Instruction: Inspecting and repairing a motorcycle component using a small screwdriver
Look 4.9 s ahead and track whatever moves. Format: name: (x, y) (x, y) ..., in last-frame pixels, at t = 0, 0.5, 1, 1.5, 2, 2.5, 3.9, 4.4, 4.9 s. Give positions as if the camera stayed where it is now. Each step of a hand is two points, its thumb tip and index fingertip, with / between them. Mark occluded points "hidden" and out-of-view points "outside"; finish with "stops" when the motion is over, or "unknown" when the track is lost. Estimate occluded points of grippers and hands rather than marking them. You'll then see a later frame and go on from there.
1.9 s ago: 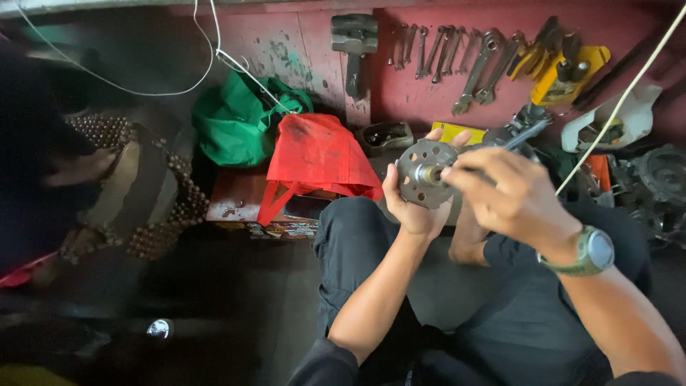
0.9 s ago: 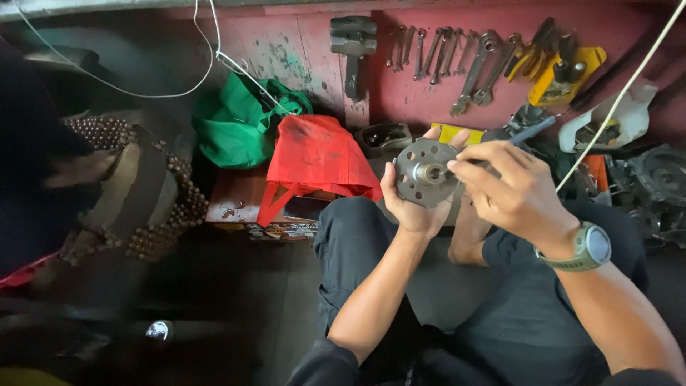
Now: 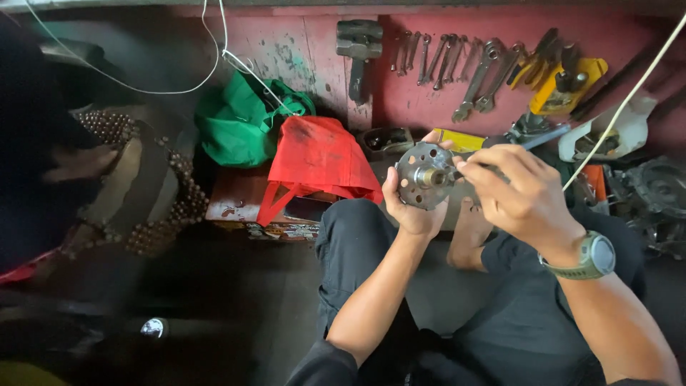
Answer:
slim dark screwdriver-like tool: (511, 151) (496, 154) (484, 157) (485, 153) (489, 160) (502, 150) (520, 145) (498, 154) (500, 153)
left hand: (390, 168)/(433, 134) (390, 170)/(434, 133) (386, 171)/(433, 132) (385, 168)/(432, 131) (393, 168)/(436, 132) (392, 168)/(439, 131) (383, 169)/(436, 135) (387, 169)/(439, 137) (390, 167)/(445, 144)
right hand: (478, 172)/(462, 161) (458, 170)/(448, 174) (447, 178)/(435, 183) (454, 170)/(445, 173) (453, 175)/(441, 179) (466, 168)/(454, 170) (475, 163)/(466, 160) (454, 186)/(443, 183) (484, 159)/(485, 154)

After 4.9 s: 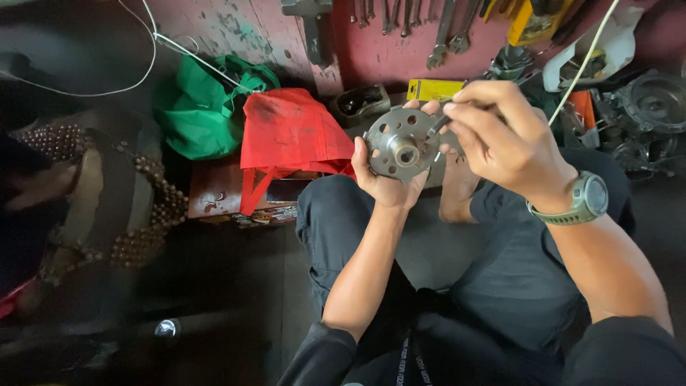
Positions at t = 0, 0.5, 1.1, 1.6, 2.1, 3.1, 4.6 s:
perforated metal disc with central shaft: (401, 144) (414, 131) (402, 138) stops
slim dark screwdriver-like tool: (472, 104) (489, 90) (464, 97) (462, 98) (512, 70) (463, 115) (458, 121)
left hand: (357, 137)/(413, 101) (385, 121)/(398, 88) (339, 139)/(398, 90) (348, 137)/(403, 95) (348, 134)/(398, 93) (351, 138)/(412, 123) (367, 141)/(400, 99)
right hand: (455, 113)/(454, 107) (473, 98)/(475, 85) (451, 107)/(447, 103) (446, 114)/(424, 103) (472, 70)/(467, 61) (430, 119)/(422, 123) (435, 131)/(433, 130)

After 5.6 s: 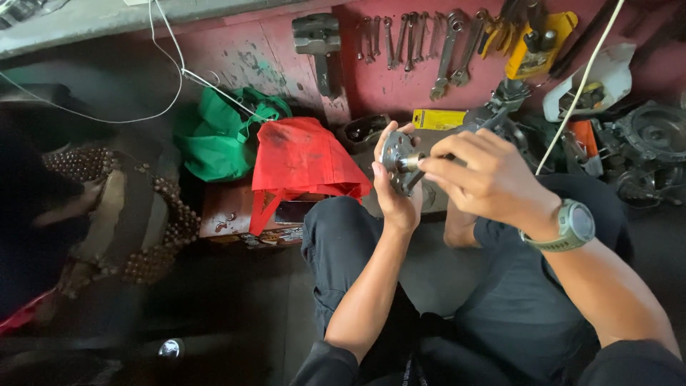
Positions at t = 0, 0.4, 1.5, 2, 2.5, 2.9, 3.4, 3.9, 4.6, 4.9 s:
slim dark screwdriver-like tool: (458, 148) (459, 144) (459, 149) (471, 136) (458, 152) (461, 154) (469, 145) (463, 148) (468, 142) (476, 138)
right hand: (429, 170)/(425, 171) (437, 159)/(434, 158) (432, 166)/(427, 166) (442, 151)/(439, 152) (435, 165)/(431, 165) (434, 166)/(432, 166) (440, 157)/(439, 157) (438, 161)/(437, 162) (440, 157)/(438, 160) (446, 151)/(445, 152)

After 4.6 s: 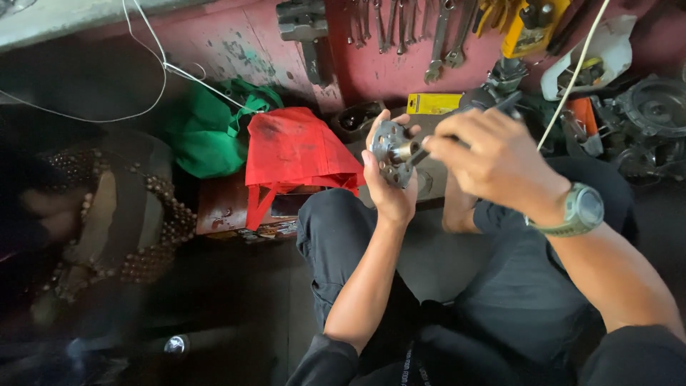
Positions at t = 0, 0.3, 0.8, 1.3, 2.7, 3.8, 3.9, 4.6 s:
slim dark screwdriver-like tool: (464, 129) (473, 124) (457, 139) (457, 140) (484, 116) (462, 142) (471, 126) (475, 123)
left hand: (363, 154)/(385, 112) (365, 154)/(389, 111) (363, 158)/(391, 112) (367, 158)/(392, 113) (368, 142)/(394, 109) (367, 140)/(398, 110) (364, 140)/(398, 111) (360, 139)/(398, 116)
right hand: (436, 145)/(434, 148) (442, 138)/(441, 140) (429, 156)/(423, 161) (429, 157)/(421, 160) (462, 136)/(447, 123) (436, 153)/(425, 159) (439, 143)/(436, 146) (451, 132)/(442, 139)

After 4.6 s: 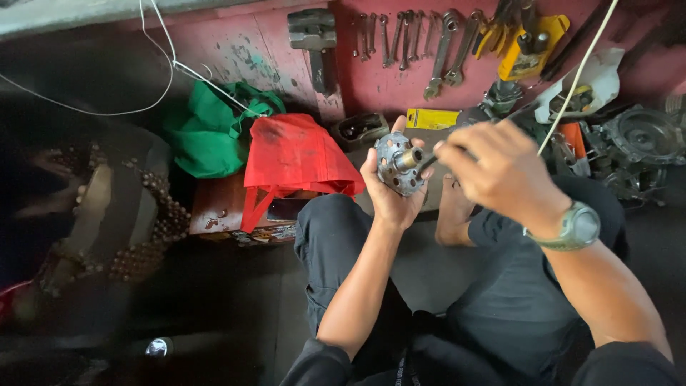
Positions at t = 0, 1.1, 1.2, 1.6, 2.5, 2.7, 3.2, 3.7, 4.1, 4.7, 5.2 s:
slim dark screwdriver-like tool: (476, 136) (466, 144) (486, 129) (471, 143) (470, 141) (481, 136) (468, 145) (465, 148) (467, 145) (474, 137) (484, 131)
left hand: (362, 146)/(400, 126) (365, 150)/(406, 126) (370, 150)/(406, 123) (369, 146)/(416, 125) (362, 145)/(413, 146) (370, 144)/(406, 118) (359, 151)/(405, 126) (370, 146)/(412, 123) (369, 146)/(414, 123) stops
right hand: (452, 144)/(443, 150) (443, 156)/(433, 158) (464, 147)/(450, 139) (446, 158)/(437, 146) (445, 150)/(439, 155) (450, 147)/(445, 149) (442, 157)/(437, 161) (440, 173)/(428, 158) (450, 163)/(435, 151) (450, 148)/(438, 150) (454, 141)/(445, 141)

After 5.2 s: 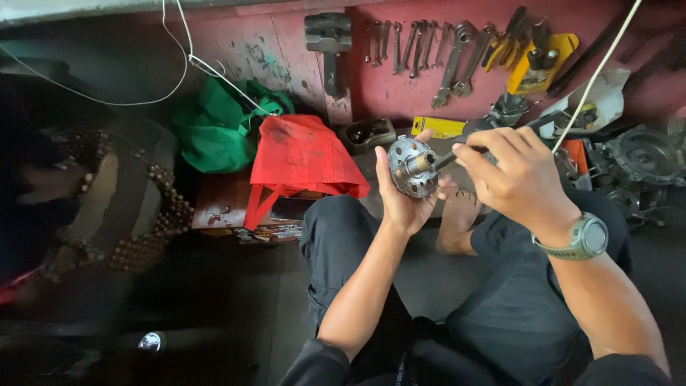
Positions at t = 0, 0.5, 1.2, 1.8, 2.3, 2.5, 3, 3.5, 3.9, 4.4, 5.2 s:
perforated metal disc with central shaft: (414, 167) (416, 166) (417, 167) (440, 169) (443, 181) (444, 177) (465, 175) (468, 167) (436, 155) (415, 132) (419, 133)
slim dark screwdriver-like tool: (494, 140) (484, 147) (489, 147) (470, 157) (466, 170) (468, 168) (493, 166) (498, 152) (462, 147) (444, 132) (462, 128)
left hand: (371, 147)/(428, 129) (378, 147)/(432, 133) (373, 149)/(434, 128) (401, 149)/(457, 137) (334, 179)/(335, 159) (310, 209)/(290, 194) (280, 193)/(273, 172) (424, 167)/(443, 140) (400, 144)/(431, 137) (386, 117)/(422, 107) (396, 111)/(422, 112)
right hand: (464, 149)/(455, 149) (463, 166)/(449, 153) (454, 158)/(449, 156) (446, 176)/(459, 149) (443, 186)/(459, 164) (445, 181)/(460, 160) (462, 182)/(483, 158) (469, 169)/(484, 149) (430, 160)/(455, 134) (440, 138)/(441, 113) (449, 129)/(448, 120)

